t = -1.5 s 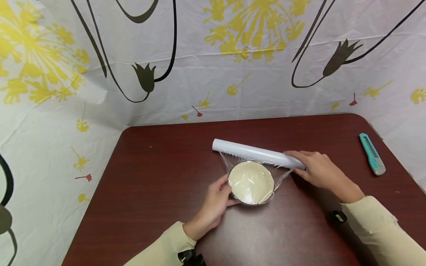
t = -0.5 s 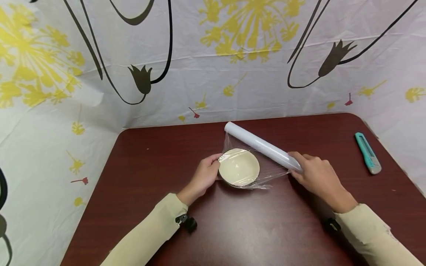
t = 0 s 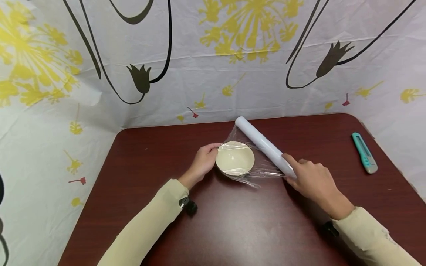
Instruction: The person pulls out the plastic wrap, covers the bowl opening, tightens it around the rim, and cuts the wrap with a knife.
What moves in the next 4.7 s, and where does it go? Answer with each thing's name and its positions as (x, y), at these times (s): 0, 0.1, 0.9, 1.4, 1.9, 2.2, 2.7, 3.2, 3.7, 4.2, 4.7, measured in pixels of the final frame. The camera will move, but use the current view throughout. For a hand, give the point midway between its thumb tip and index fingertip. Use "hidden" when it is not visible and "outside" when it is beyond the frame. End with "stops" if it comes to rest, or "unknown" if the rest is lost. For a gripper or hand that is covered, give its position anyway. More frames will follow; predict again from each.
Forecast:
roll of plastic wrap: (266, 146) (266, 148) (270, 156) (273, 160) (273, 160) (272, 161) (273, 161) (275, 161) (278, 161) (281, 161) (285, 162)
right hand: (289, 167) (287, 168) (277, 180) (272, 186) (279, 173) (283, 172) (281, 170) (276, 169) (281, 166) (281, 164) (285, 163)

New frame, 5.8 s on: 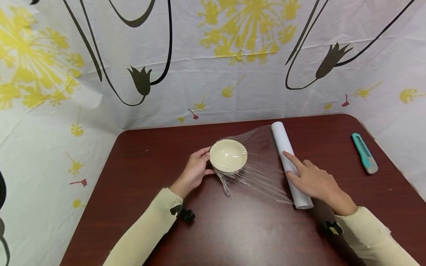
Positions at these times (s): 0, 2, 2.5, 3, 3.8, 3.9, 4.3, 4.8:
teal utility knife: (365, 153) hidden hidden (351, 152) (319, 150) (318, 149) (311, 144) (287, 136)
left hand: (216, 150) (216, 150) (215, 150) (215, 150) (215, 150) (215, 150) (216, 139) (236, 128)

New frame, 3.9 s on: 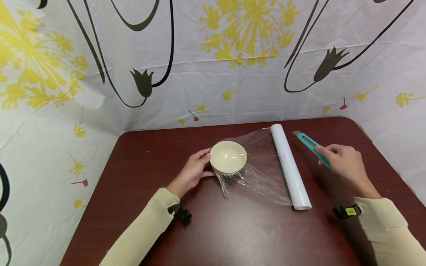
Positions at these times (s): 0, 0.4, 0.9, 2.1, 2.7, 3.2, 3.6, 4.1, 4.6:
teal utility knife: (316, 150) (309, 145) (285, 137) (269, 141) (270, 144) (271, 144) (271, 146) stops
left hand: (215, 151) (216, 141) (236, 129) (250, 131) (253, 135) (256, 132) stops
right hand: (323, 153) (314, 148) (287, 135) (272, 139) (273, 144) (276, 144) stops

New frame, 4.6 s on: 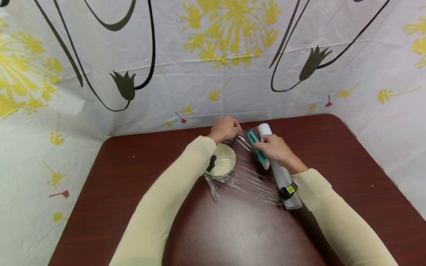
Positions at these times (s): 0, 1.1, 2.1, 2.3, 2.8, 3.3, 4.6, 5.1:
teal utility knife: (258, 149) (261, 150) (265, 156) (266, 158) (270, 164) (274, 170) (286, 191) (290, 201)
right hand: (263, 147) (263, 145) (267, 152) (267, 155) (271, 161) (275, 168) (288, 192) (294, 204)

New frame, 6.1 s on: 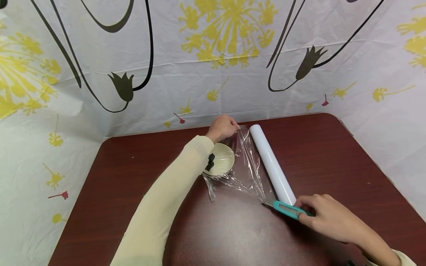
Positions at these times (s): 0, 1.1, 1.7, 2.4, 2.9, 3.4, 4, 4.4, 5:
teal utility knife: (296, 214) (293, 218) (295, 219) (293, 181) (294, 151) (297, 144) (301, 146) (302, 149) (305, 151)
left hand: (242, 129) (241, 128) (239, 130) (214, 139) (205, 146) (205, 147) (208, 149) stops
right hand: (302, 216) (299, 221) (302, 221) (293, 176) (296, 147) (301, 142) (306, 142) (307, 143) (311, 145)

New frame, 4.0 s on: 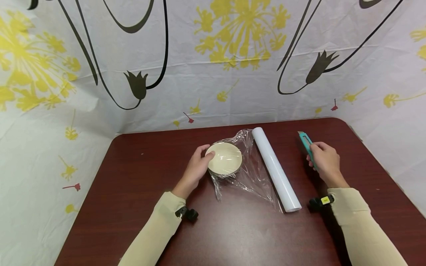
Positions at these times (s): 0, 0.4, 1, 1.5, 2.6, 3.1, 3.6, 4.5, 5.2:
teal utility knife: (309, 149) (310, 152) (313, 154) (311, 157) stops
left hand: (216, 148) (216, 148) (216, 148) (216, 149) (210, 152) (209, 160) (214, 161) (217, 159) (218, 159)
right hand: (314, 146) (315, 146) (318, 149) (317, 151) (301, 151) (258, 171) (251, 174) (248, 157) (247, 156)

